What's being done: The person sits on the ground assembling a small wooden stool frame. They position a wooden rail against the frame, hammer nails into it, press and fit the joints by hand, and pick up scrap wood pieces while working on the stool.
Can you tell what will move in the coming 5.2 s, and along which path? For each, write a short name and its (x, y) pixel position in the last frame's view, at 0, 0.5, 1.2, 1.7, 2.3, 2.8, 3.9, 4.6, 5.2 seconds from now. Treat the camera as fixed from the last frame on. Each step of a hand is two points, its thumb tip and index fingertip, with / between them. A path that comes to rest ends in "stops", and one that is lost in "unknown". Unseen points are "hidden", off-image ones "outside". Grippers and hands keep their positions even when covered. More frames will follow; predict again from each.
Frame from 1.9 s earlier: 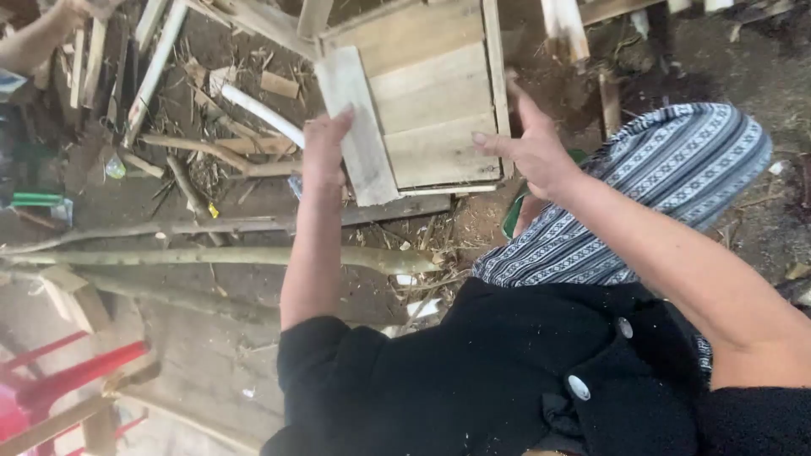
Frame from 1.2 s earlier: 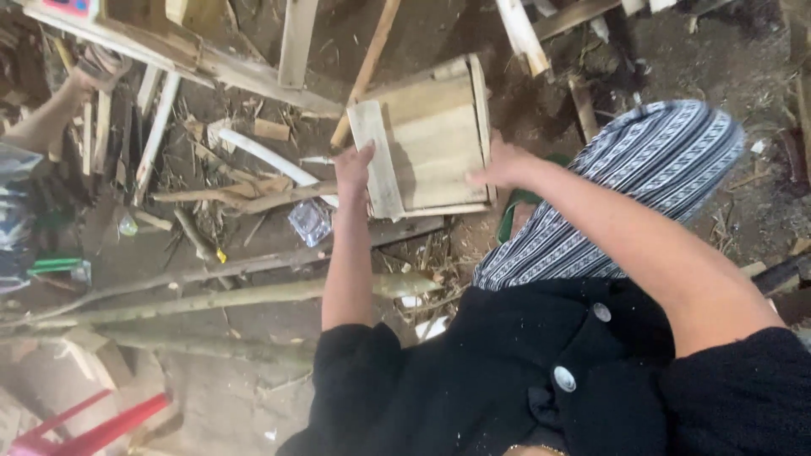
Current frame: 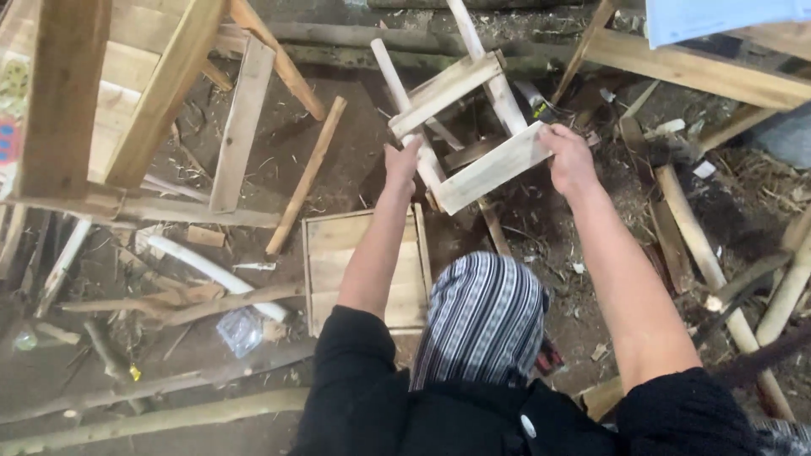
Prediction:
short pale wooden plank: (494, 168) (505, 174) (613, 299) (609, 327) (653, 316) (673, 321) (597, 319) (616, 324) (615, 321)
small wooden stool frame with round legs: (459, 114) (472, 117) (635, 251) (652, 302) (659, 283) (668, 280) (660, 282) (671, 289) (652, 273)
left hand: (419, 137)/(387, 144) (430, 151)/(422, 157) (541, 226)/(536, 230) (558, 253)/(560, 254) (563, 261)/(565, 252) (575, 264)/(572, 251) (583, 272)/(571, 240) (585, 302)/(582, 255) (572, 287)/(565, 238)
right hand: (538, 127)/(538, 126) (535, 125)/(535, 130) (707, 280)/(694, 280) (684, 348)/(673, 350) (735, 361)/(728, 349) (763, 372)/(756, 360) (677, 344)/(667, 349) (689, 356)/(686, 343) (643, 373)/(688, 350)

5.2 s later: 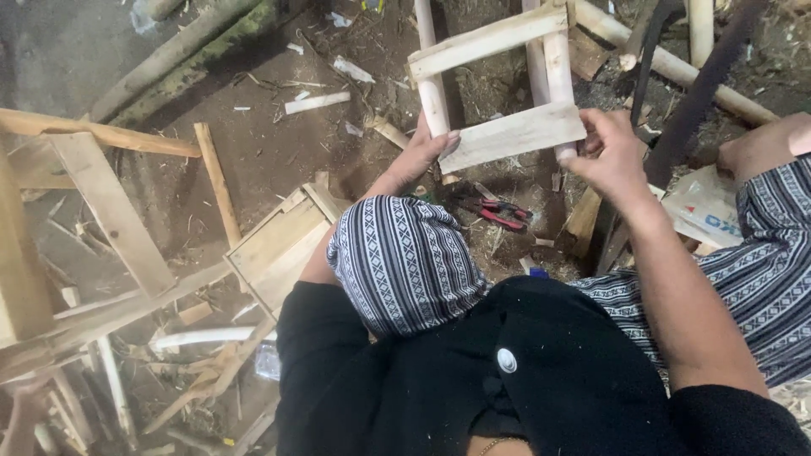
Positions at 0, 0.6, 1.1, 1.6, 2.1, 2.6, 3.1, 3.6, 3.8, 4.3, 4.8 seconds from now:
small wooden stool frame with round legs: (497, 73) (491, 71) (516, 74) (516, 74) (505, 73) (495, 72) stops
left hand: (457, 137)/(434, 102) (453, 137)/(432, 98) (414, 255)/(423, 224) (367, 173)/(362, 136) (461, 132)/(441, 122) (446, 134)/(436, 118) (433, 135)/(429, 119) (447, 130)/(427, 113) (445, 128)/(430, 111) (427, 132)/(429, 112) (437, 131)/(430, 110)
right hand: (560, 161)/(580, 112) (538, 143)/(536, 112) (572, 134)/(559, 111) (573, 143)/(571, 111) (552, 134)/(552, 108) (546, 142)/(589, 97) (545, 144)/(581, 104) stops

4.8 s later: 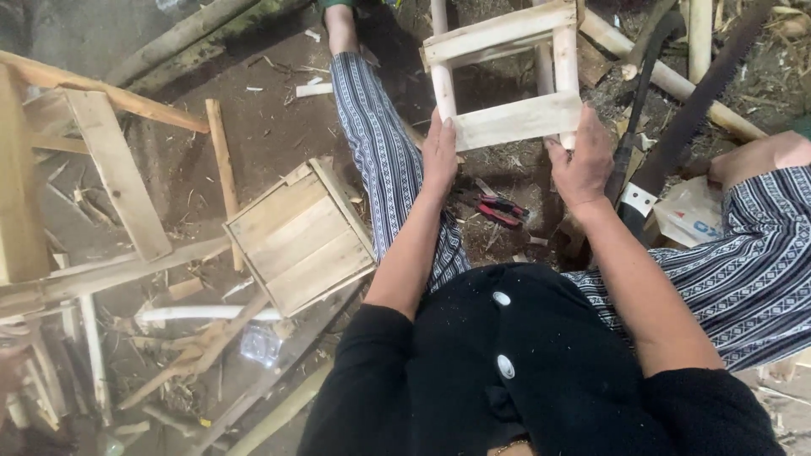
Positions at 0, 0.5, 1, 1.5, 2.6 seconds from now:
left hand: (448, 120)/(442, 102) (450, 118)/(443, 102) (448, 118)/(440, 101) (452, 117)/(439, 105) (473, 147)/(486, 127)
right hand: (548, 139)/(586, 102) (546, 137)/(583, 100) (547, 137)/(582, 100) (553, 137)/(586, 100) outside

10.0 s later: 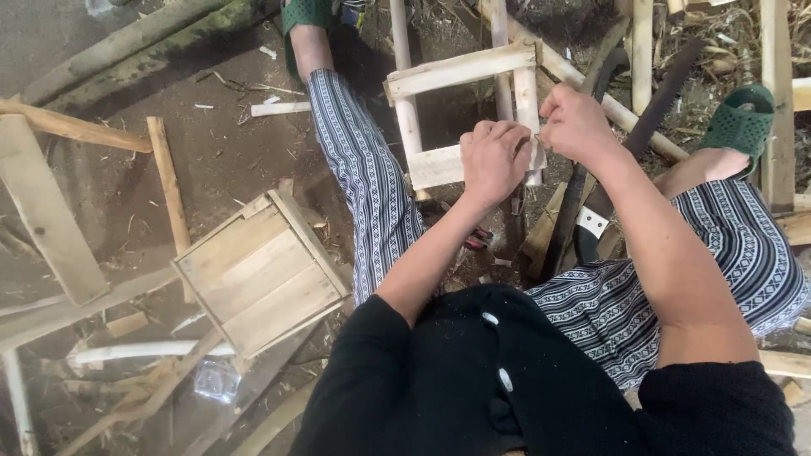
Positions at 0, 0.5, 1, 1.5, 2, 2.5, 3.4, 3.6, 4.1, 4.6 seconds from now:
hand saw with black handle: (636, 142) (636, 142) (636, 142) (635, 152) (625, 169) (614, 179) (617, 131) stops
hammer with dark wooden handle: hidden hidden hidden hidden hidden hidden (646, 238) (646, 238) (601, 232) (666, 227)
left hand: (528, 145)/(526, 134) (529, 144)/(528, 135) (528, 144)/(528, 141) (531, 146)/(528, 145) (533, 149)/(529, 149) (531, 152)/(528, 152) (530, 148)/(526, 149) stops
right hand: (551, 136)/(546, 119) (542, 137)/(538, 119) (533, 139)/(536, 133) (583, 175)/(590, 173) (585, 221)/(598, 219) (591, 241)/(601, 251) (531, 182)/(540, 190) (570, 194)/(576, 197) (576, 227)/(582, 229) (624, 205)/(629, 208)

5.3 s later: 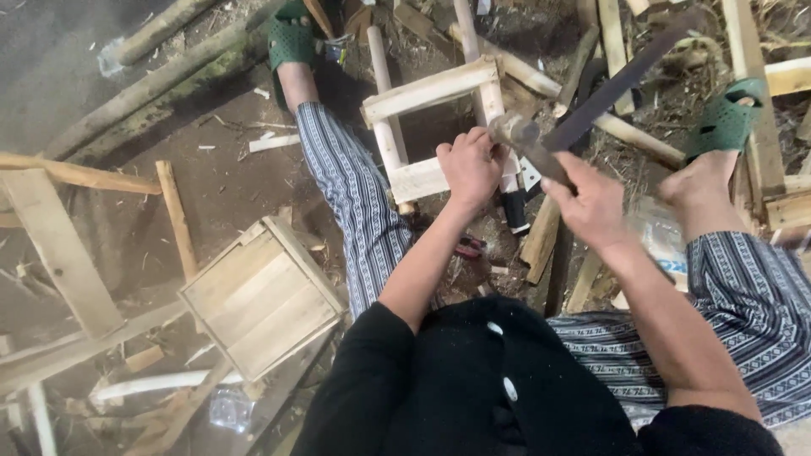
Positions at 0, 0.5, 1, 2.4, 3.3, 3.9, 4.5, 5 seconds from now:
hand saw with black handle: (583, 117) (583, 117) (583, 117) (583, 117) (584, 126) (581, 151) stops
hammer with dark wooden handle: (564, 180) (565, 191) (566, 190) (620, 157) (599, 213) stops
left hand: (501, 147)/(497, 148) (500, 150)/(496, 148) (501, 150)/(497, 149) (502, 152)/(493, 150) (511, 155)/(496, 156) (514, 157)/(499, 159) (513, 156)/(499, 158) (510, 164)/(495, 160)
right hand: (543, 179)/(551, 155) (542, 182)/(556, 154) (543, 184)/(554, 159) (600, 157)/(612, 148) (520, 183)/(524, 173) (516, 201)/(519, 192) (515, 189)/(512, 196) (512, 188)/(514, 195)

